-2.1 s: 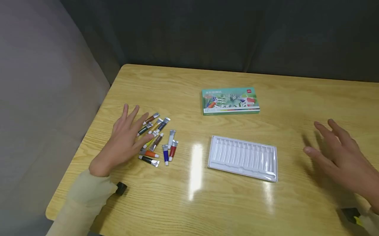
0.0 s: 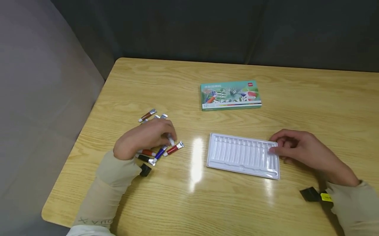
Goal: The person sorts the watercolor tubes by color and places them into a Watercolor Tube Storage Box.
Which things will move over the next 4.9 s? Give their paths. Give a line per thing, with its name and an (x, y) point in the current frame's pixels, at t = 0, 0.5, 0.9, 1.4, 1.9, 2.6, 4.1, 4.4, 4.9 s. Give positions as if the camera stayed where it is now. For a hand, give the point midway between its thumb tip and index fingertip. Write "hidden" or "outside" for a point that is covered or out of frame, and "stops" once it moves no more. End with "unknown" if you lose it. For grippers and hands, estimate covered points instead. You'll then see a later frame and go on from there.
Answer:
white paint tube: (170, 138) (176, 134) (180, 129) (192, 133) (207, 137) (218, 145) stops
left hand: (180, 142) (187, 136) (193, 127) (204, 132) (217, 135) (227, 141) (224, 143) stops

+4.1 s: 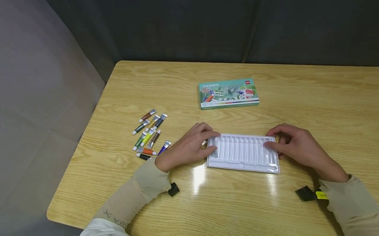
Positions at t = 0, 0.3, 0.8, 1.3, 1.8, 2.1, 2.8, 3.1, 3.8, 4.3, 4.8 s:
left hand: (223, 141) (225, 141) (223, 141) (222, 143) (222, 144) (221, 144) (221, 143) (215, 141) (164, 124) (157, 135) (160, 131)

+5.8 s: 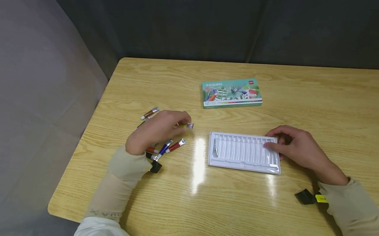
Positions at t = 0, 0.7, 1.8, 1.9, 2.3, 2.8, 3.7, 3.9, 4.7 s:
lemon yellow paint tube: (185, 126) (218, 139) (219, 149) (219, 149) (219, 149) (219, 149) (219, 150) (220, 151) (220, 146)
left hand: (194, 128) (224, 139) (228, 149) (228, 149) (226, 149) (225, 149) (225, 148) (227, 148) (222, 136)

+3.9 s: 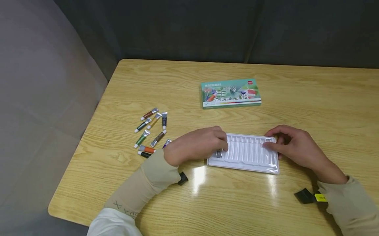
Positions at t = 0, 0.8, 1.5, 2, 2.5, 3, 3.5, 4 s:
ochre yellow paint tube: (154, 121) (154, 121) hidden hidden (153, 117) (154, 117) (165, 113) (184, 121)
left hand: (227, 148) (221, 135) (202, 117) (179, 105) (164, 113) (160, 122) (175, 114) (192, 124)

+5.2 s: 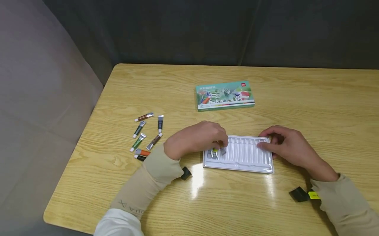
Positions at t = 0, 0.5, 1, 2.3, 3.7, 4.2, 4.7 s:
left hand: (227, 148) (227, 151) (221, 146) (223, 148) (223, 147) (223, 147) (217, 131)

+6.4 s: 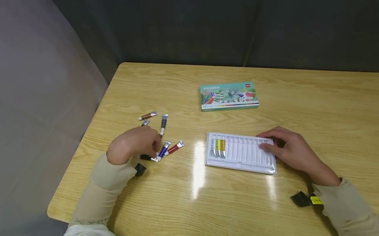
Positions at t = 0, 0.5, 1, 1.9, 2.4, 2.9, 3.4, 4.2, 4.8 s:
orange paint tube: (150, 151) (162, 144) (181, 139) (214, 138) (227, 141) (232, 139) (233, 142) (230, 143) (228, 146)
left hand: (162, 154) (169, 149) (192, 140) (222, 138) (236, 139) (241, 138) (242, 139) (238, 140) (236, 145)

